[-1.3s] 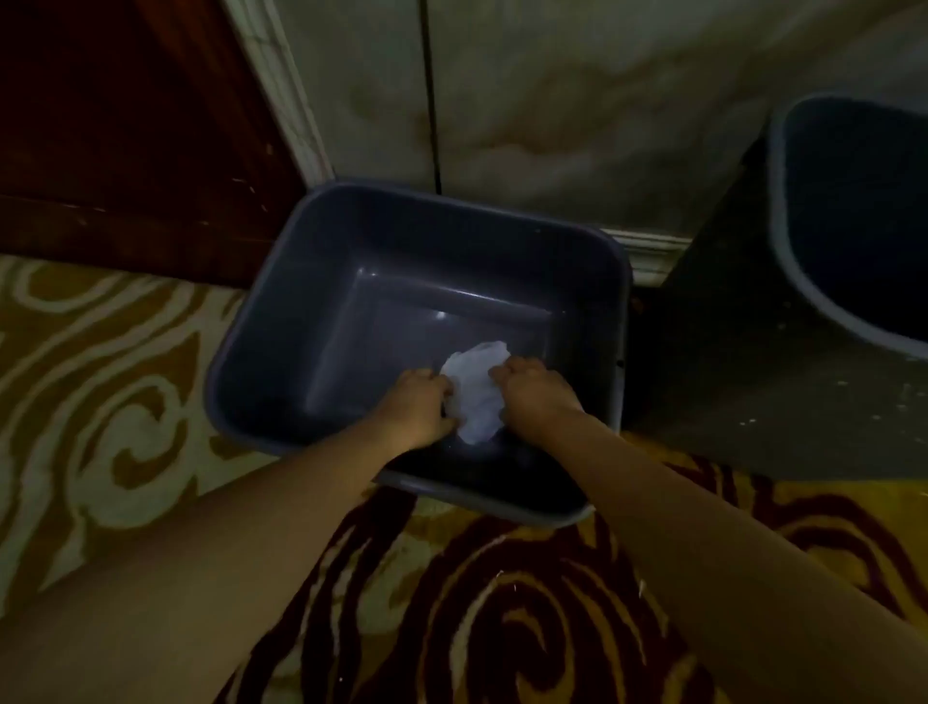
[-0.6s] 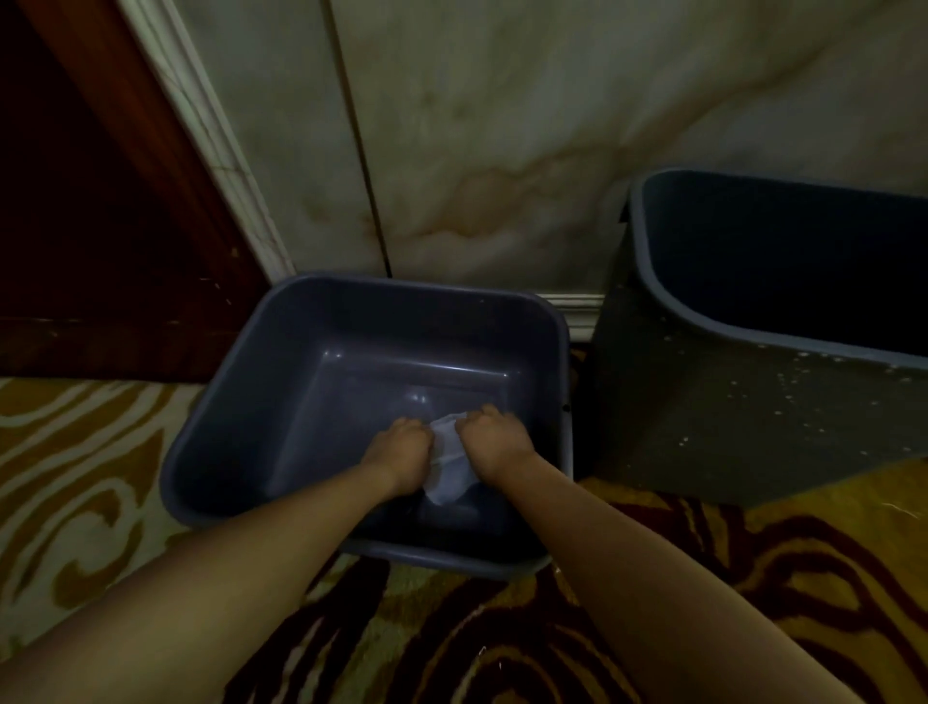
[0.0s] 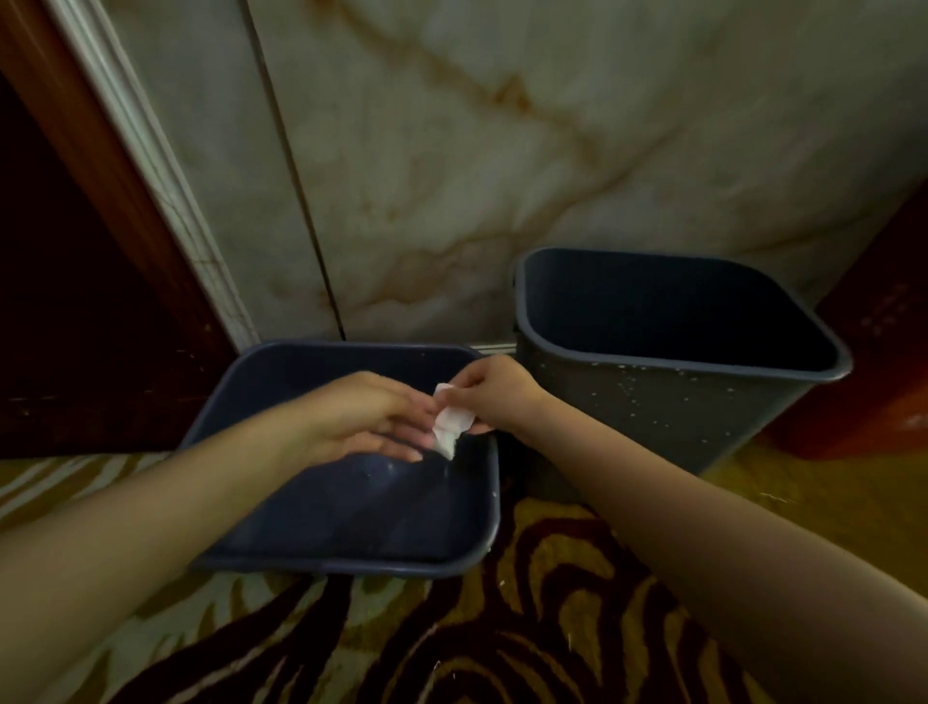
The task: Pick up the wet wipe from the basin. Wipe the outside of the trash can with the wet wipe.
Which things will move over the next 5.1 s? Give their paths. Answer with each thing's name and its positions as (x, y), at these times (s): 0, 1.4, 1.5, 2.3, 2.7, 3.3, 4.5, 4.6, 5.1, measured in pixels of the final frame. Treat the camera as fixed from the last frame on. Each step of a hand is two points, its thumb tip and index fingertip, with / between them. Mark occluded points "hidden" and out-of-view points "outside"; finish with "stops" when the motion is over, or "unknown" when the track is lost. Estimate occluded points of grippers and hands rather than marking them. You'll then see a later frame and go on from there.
white wet wipe: (451, 422) (812, 337) (782, 346) (691, 337) (667, 305) (722, 308) (749, 381) (712, 389) (787, 519)
gray plastic trash can: (660, 363) (666, 488) (655, 480) (633, 450) (640, 459) (629, 456) (623, 446) (612, 446) (609, 435)
left hand: (426, 412)/(442, 415) (663, 351)/(666, 369) (666, 348)/(673, 369) (642, 376)/(667, 344) (646, 393)/(682, 358) (653, 386)/(684, 354) (684, 334)/(678, 350) (688, 317)/(685, 355) (685, 330)/(671, 339)
right hand: (432, 390)/(438, 401) (882, 297)/(853, 303) (829, 310)/(805, 319) (687, 366)/(678, 339) (679, 330)/(672, 308) (725, 322)/(718, 313) (755, 385)/(755, 360) (711, 398)/(718, 359) (761, 518)/(790, 488)

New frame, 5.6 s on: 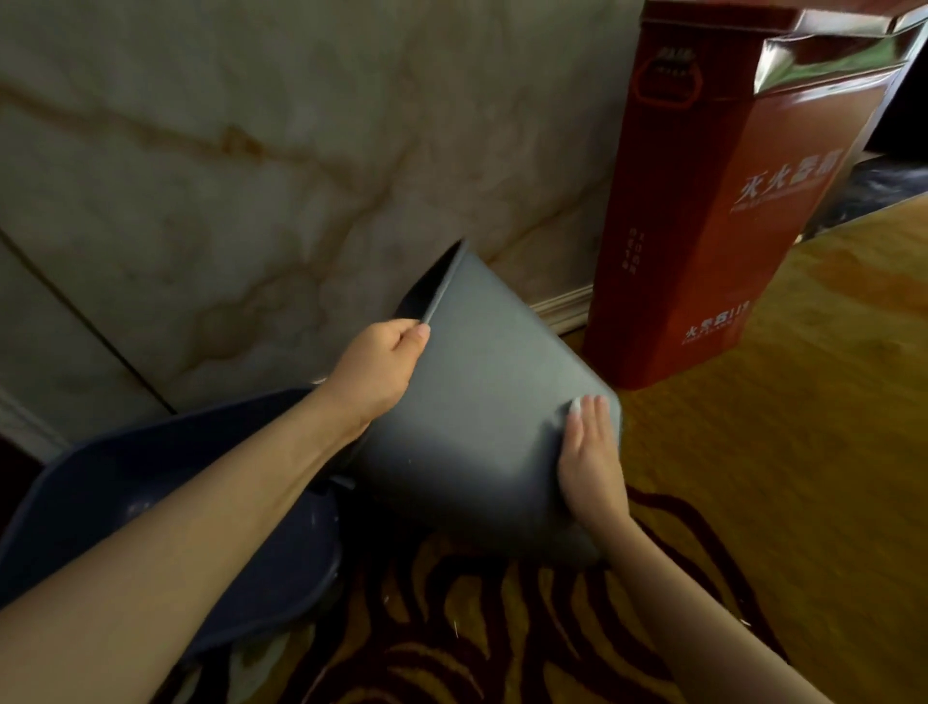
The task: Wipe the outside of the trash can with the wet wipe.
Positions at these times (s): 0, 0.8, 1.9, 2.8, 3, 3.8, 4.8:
white wet wipe: (577, 405) (624, 392) (485, 307) (534, 367) (448, 325) (620, 380) (560, 340)
gray plastic trash can: (476, 414) (494, 414) (494, 419) (502, 416) (507, 422) (496, 410) (514, 382)
left hand: (424, 321)/(427, 355) (453, 320)/(467, 330) (454, 300)/(481, 310) (447, 301)/(477, 319) (432, 278)/(471, 302) (451, 257)/(466, 284) (470, 232)/(480, 258)
right hand: (570, 412)/(581, 392) (627, 388)/(628, 384) (486, 315)/(485, 285) (503, 393)/(523, 335) (415, 375)/(434, 313) (637, 368)/(617, 373) (540, 360)/(551, 318)

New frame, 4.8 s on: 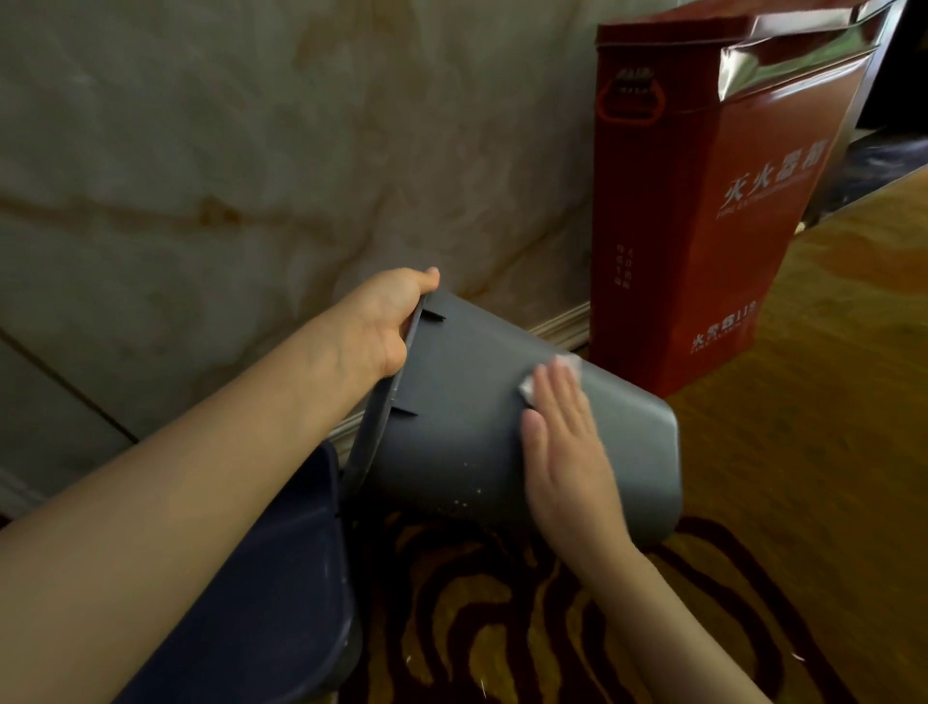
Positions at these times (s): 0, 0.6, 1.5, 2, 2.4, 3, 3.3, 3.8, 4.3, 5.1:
white wet wipe: (548, 377) (587, 406) (531, 403) (498, 362) (479, 408) (458, 382) (597, 430) (608, 443) (577, 391) (546, 405)
gray plastic trash can: (508, 424) (506, 404) (515, 411) (520, 413) (525, 413) (516, 401) (509, 410) (496, 451) (490, 449) (487, 430)
left hand: (446, 275)/(458, 301) (430, 314)/(460, 315) (446, 469)/(482, 351) (450, 468)/(488, 351) (439, 469)/(484, 353) (441, 444)/(476, 330) (443, 426)/(478, 319) (427, 350)/(462, 337) (444, 323)/(472, 328) (442, 288)/(466, 295)
right hand: (528, 402)/(538, 354) (579, 436)/(583, 390) (542, 423)/(536, 394) (511, 372)/(497, 346) (498, 422)/(482, 390) (473, 409)/(463, 363) (599, 443)/(604, 409) (603, 460)/(609, 423) (582, 400)/(585, 372) (511, 447)/(534, 393)

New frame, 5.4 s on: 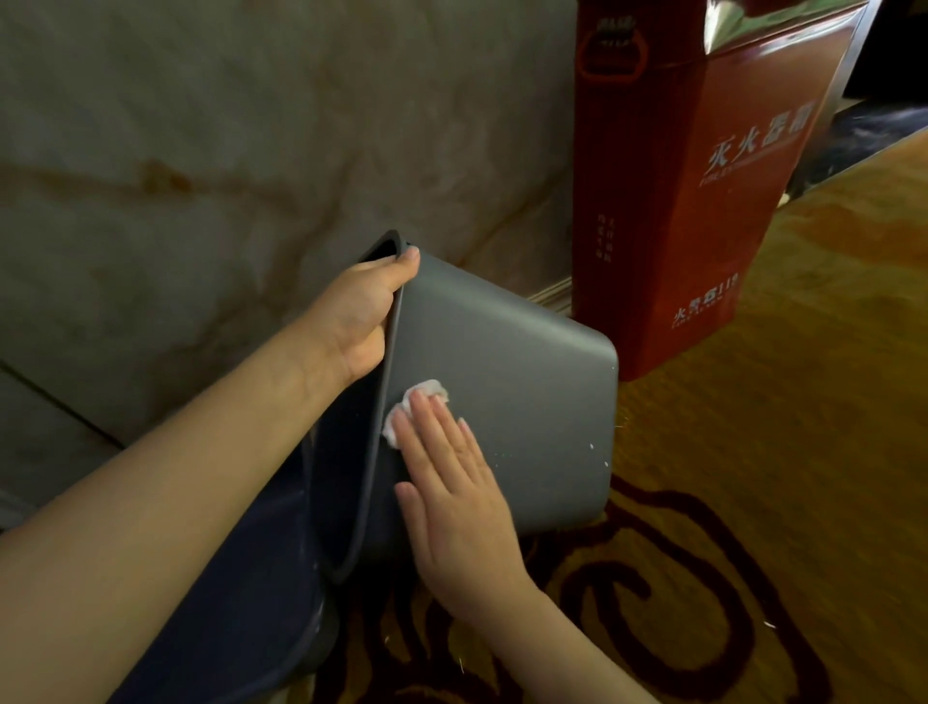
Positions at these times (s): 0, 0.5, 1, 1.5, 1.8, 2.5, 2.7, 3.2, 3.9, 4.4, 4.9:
white wet wipe: (413, 408) (534, 395) (467, 302) (571, 405) (420, 398) (568, 411) (561, 373) (581, 467) (544, 456) (444, 352) (593, 391)
gray plastic trash can: (461, 404) (471, 373) (479, 366) (469, 367) (454, 379) (438, 393) (441, 392) (448, 393) (453, 392) (469, 385) (456, 383)
left hand: (419, 251)/(440, 265) (428, 325)/(441, 312) (439, 304)/(468, 297) (421, 302)/(423, 297) (412, 289)/(413, 286) (398, 292)/(416, 290) (400, 292)/(417, 289) (431, 270)/(428, 280) (429, 399)/(447, 411) (427, 312)/(429, 347) (396, 272)/(417, 302)
right hand: (402, 473)/(402, 406) (521, 430)/(527, 387) (461, 344)/(454, 297) (555, 420)/(563, 387) (403, 452)/(407, 388) (570, 411)/(566, 399) (564, 372)/(562, 363) (575, 486)/(579, 452) (506, 477)/(550, 433) (402, 413)/(419, 346) (574, 409)/(587, 376)

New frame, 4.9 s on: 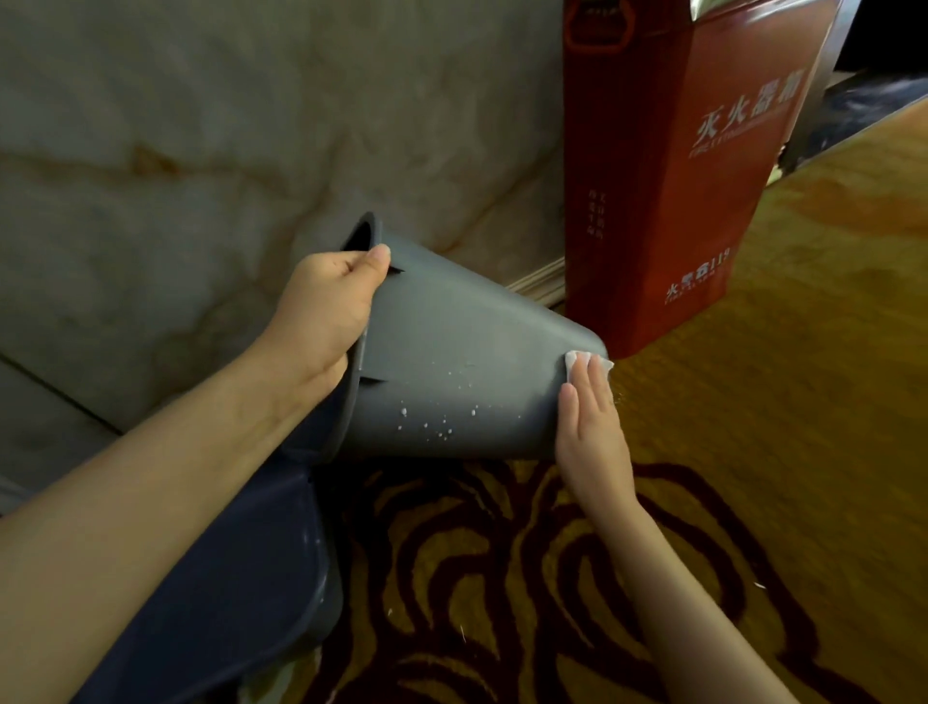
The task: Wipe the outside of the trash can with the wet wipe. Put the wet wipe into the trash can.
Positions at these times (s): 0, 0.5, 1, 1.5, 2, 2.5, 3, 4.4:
white wet wipe: (586, 363) (447, 379) (516, 357) (507, 363) (592, 357) (512, 398) (437, 429) (388, 343)
gray plastic trash can: (450, 356) (450, 351) (450, 349) (449, 345) (471, 321) (446, 322) (419, 318) (360, 304)
left hand: (386, 246)/(408, 276) (382, 228)/(393, 257) (378, 215)/(368, 228) (395, 202)/(401, 205) (464, 301)/(458, 265) (445, 278)/(433, 267) (403, 324)/(404, 287) (266, 307)/(278, 302)
right hand: (567, 381)/(580, 350) (429, 445)/(434, 376) (491, 402)/(507, 347) (480, 411)/(500, 354) (580, 372)/(600, 338) (492, 405)/(512, 384) (446, 411)/(450, 408) (387, 311)/(375, 300)

